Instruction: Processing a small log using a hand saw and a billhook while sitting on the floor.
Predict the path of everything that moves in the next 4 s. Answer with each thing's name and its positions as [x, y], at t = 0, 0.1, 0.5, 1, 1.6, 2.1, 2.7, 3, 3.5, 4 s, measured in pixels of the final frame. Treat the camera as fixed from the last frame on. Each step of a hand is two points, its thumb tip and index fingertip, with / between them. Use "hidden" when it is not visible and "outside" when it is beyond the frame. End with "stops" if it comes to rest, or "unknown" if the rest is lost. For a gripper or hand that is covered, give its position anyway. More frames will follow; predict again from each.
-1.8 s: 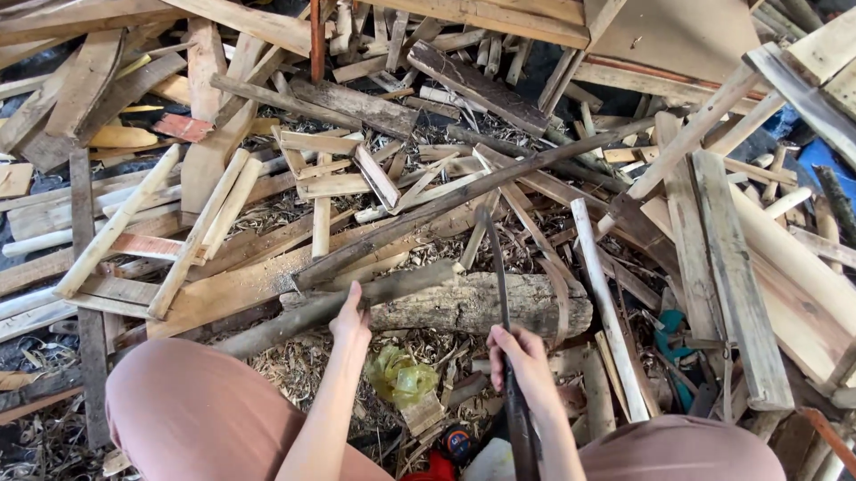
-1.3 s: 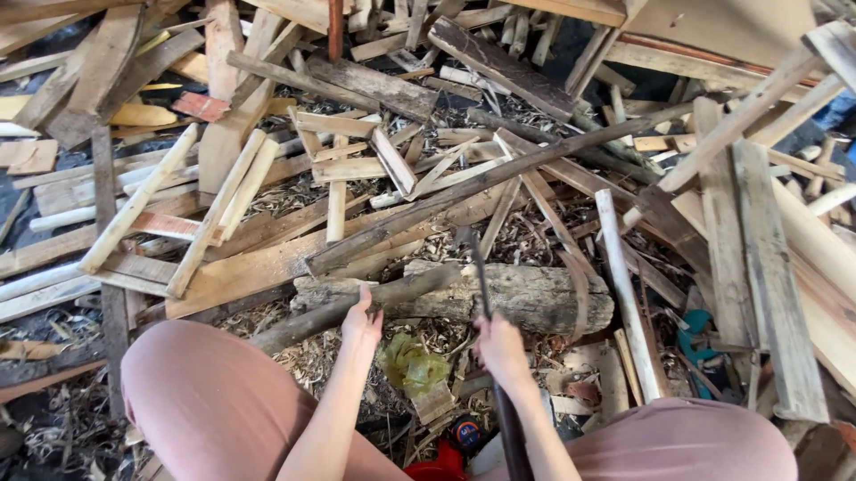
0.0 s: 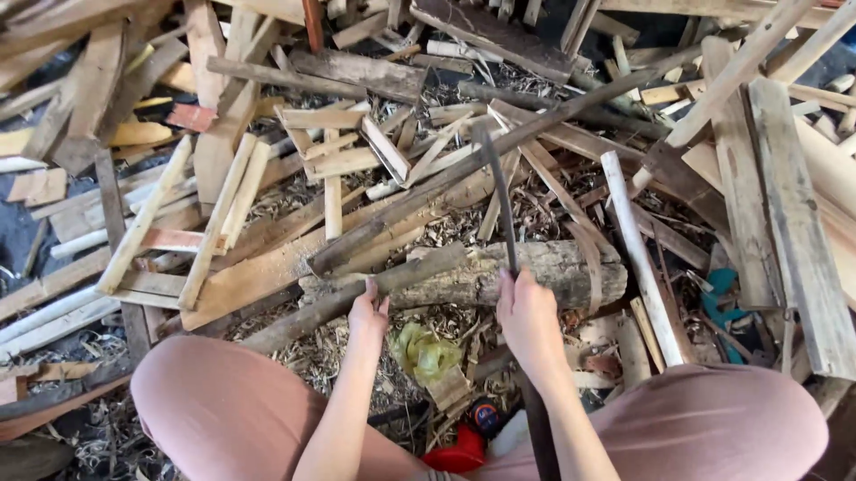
billhook with long dark handle: [515, 283] [488, 320] [493, 294] [482, 315] [480, 320] [488, 287] [479, 304] [496, 294] [502, 287] [487, 313]
left hand: [371, 280]/[369, 281] [371, 276]/[373, 282] [366, 271]/[368, 287] [372, 272]/[359, 301] [363, 280]/[358, 309] [357, 275]/[370, 293] [352, 275]/[355, 294] [345, 273]/[354, 295] [344, 277]/[355, 299] [327, 282]/[349, 291]
right hand: [510, 272]/[505, 292] [481, 312]/[480, 325] [482, 292]/[482, 315] [475, 307]/[478, 326] [475, 312]/[480, 326] [479, 283]/[476, 306] [471, 305]/[470, 328] [488, 287]/[483, 314] [493, 280]/[484, 308] [478, 307]/[473, 328]

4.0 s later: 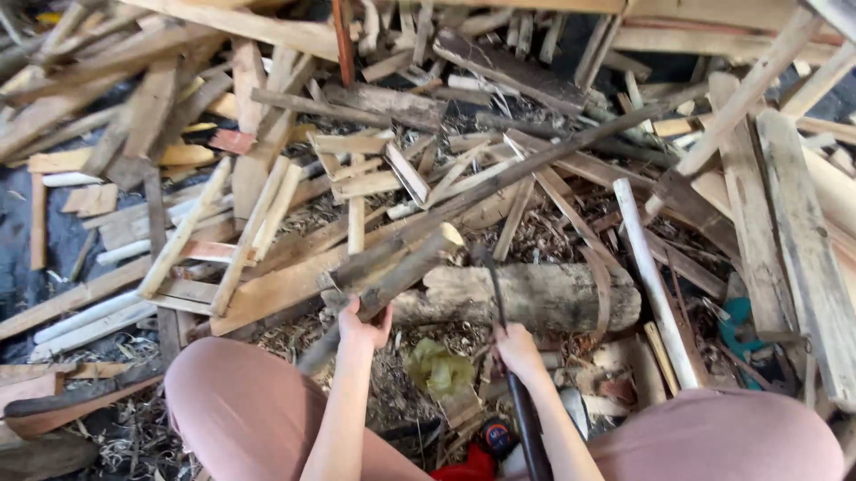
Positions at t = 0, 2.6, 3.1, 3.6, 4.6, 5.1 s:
billhook with long dark handle: [503, 331] hidden hidden [532, 366] [569, 356] [612, 325]
small gray-barked log: [374, 298] [551, 162] [549, 147] [361, 288] [415, 292] [416, 283]
left hand: [349, 297]/[370, 306] [551, 209]/[530, 168] [532, 198]/[496, 178] [381, 298]/[368, 267] [433, 311]/[421, 307] [414, 296]/[419, 271]

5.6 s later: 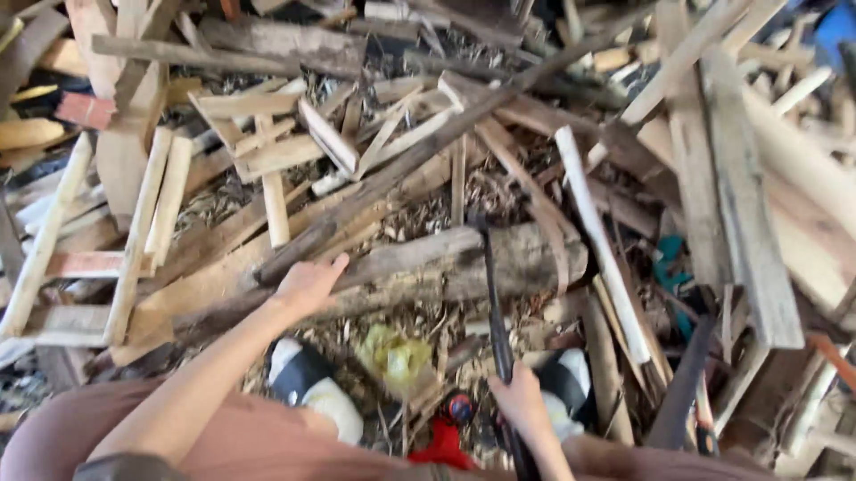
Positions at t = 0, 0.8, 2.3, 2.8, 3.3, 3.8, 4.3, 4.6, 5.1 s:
billhook with long dark handle: [496, 325] [496, 312] [614, 297] [525, 320] [509, 330] [599, 287] [534, 324] [659, 265] [591, 283]
small gray-barked log: [334, 279] [331, 278] [361, 263] [360, 261] [343, 263] [344, 275] [339, 278] [344, 284] [346, 295]
left hand: [331, 300]/[337, 260] [335, 301]/[347, 261] [355, 281]/[376, 254] [352, 279]/[374, 248] [343, 281]/[366, 246] [358, 291]/[355, 273] [354, 299]/[362, 273] [358, 302]/[353, 303] [356, 316]/[356, 309]
right hand: [497, 380]/[502, 380] [494, 372]/[497, 370] [562, 375]/[579, 382] [515, 373]/[524, 382] [508, 391]/[522, 387] [566, 390]/[618, 326] [531, 378]/[540, 383] [604, 341]/[628, 339] [567, 354]/[581, 363]

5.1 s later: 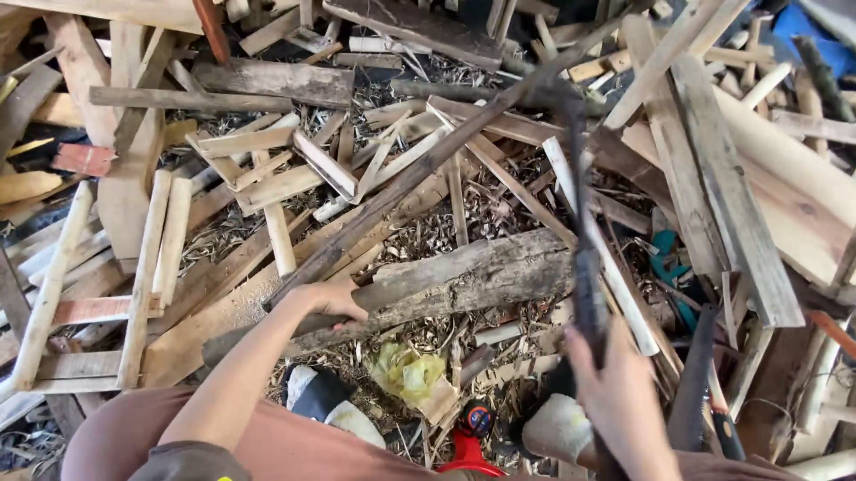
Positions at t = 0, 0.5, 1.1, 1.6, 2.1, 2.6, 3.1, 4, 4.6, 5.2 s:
billhook with long dark handle: [587, 267] [520, 330] [598, 277] [534, 317] [510, 323] [548, 296] [610, 249] [518, 320] [516, 329] [537, 338]
small gray-barked log: [350, 305] [353, 306] [357, 301] [363, 293] [349, 287] [343, 294] [344, 291] [350, 285] [342, 284] [349, 292]
left hand: [362, 324]/[362, 318] [356, 330]/[346, 331] [389, 286]/[357, 310] [384, 275]/[352, 301] [373, 267]/[345, 295] [373, 270]/[352, 303] [372, 265]/[354, 267] [375, 264]/[352, 277] [359, 303]/[356, 266] [384, 294]/[376, 288]
right hand: [572, 337]/[586, 344] [523, 377]/[534, 378] [571, 349]/[593, 346] [531, 369]/[542, 377] [513, 373]/[527, 383] [545, 353]/[553, 344] [582, 320]/[594, 322] [518, 371]/[530, 374] [514, 386]/[532, 367] [538, 401]/[554, 349]

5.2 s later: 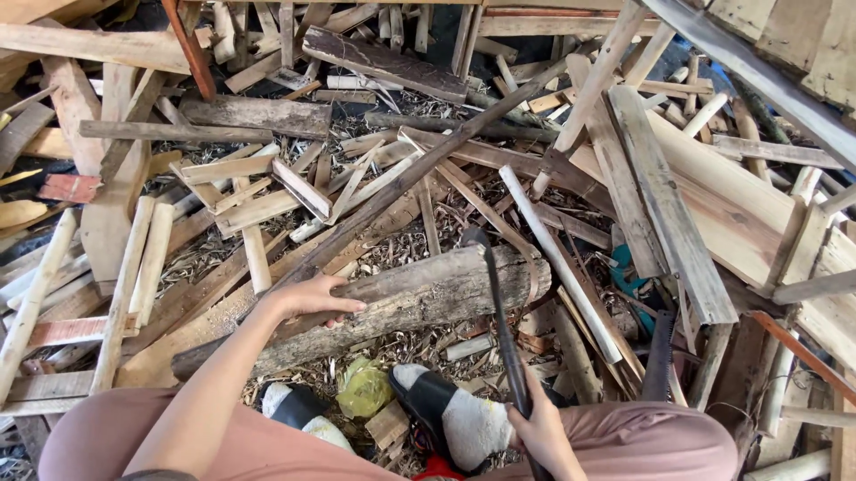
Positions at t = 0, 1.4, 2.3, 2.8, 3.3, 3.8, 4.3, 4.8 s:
billhook with long dark handle: [508, 350] [522, 322] [501, 348] [529, 307] [571, 255] [522, 304] [493, 333] [483, 345]
small gray-barked log: [328, 309] [334, 317] [324, 317] [327, 309] [325, 313] [320, 319] [314, 322] [312, 323]
left hand: [361, 309]/[355, 305] [371, 308]/[368, 307] [362, 290]/[372, 289] [374, 306]/[350, 318] [372, 309]/[349, 316] [363, 315]/[351, 318] [358, 315]/[343, 328] [358, 319]/[341, 332]
right hand: [510, 411]/[525, 360] [530, 395]/[544, 351] [510, 412]/[519, 372] [525, 382]/[535, 376] [559, 363]/[586, 321] [529, 383]/[535, 350] [502, 393]/[509, 360] [495, 401]/[500, 376]

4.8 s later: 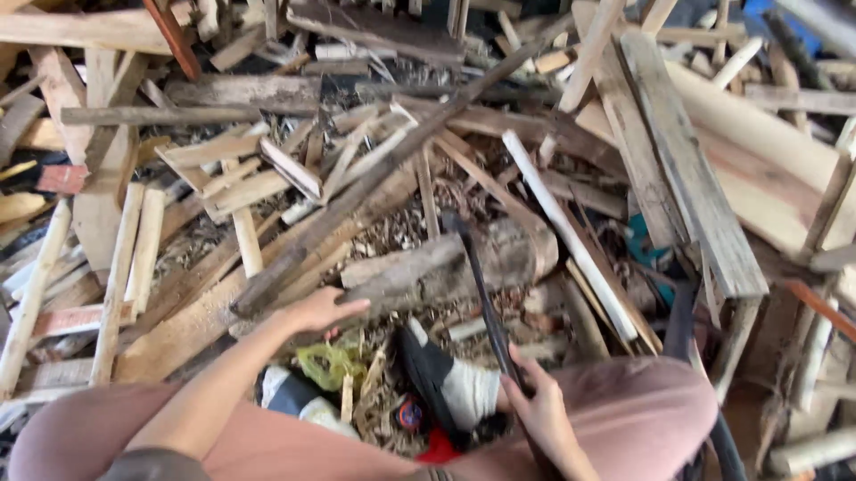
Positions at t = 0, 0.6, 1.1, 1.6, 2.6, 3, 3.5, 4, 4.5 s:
billhook with long dark handle: [494, 327] [563, 256] [517, 288] [486, 320] [536, 275] [552, 260] [514, 312] [513, 319] [602, 236]
small gray-barked log: [321, 310] [326, 306] [324, 306] [323, 301] [336, 290] [336, 288] [338, 287] [341, 285] [339, 278]
left hand: [366, 305]/[351, 318] [370, 306]/[349, 313] [371, 304]/[350, 317] [371, 302]/[354, 310] [349, 292]/[372, 250] [343, 287]/[374, 251] [313, 281]/[382, 254] [329, 276]/[382, 255] [337, 274]/[381, 249]
right hand: [507, 385]/[512, 359] [555, 358]/[581, 315] [525, 361]/[538, 321] [495, 373]/[500, 347] [535, 361]/[551, 320] [558, 361]/[572, 313] [527, 377]/[533, 337] [541, 375]/[529, 382] [585, 343]/[621, 291]

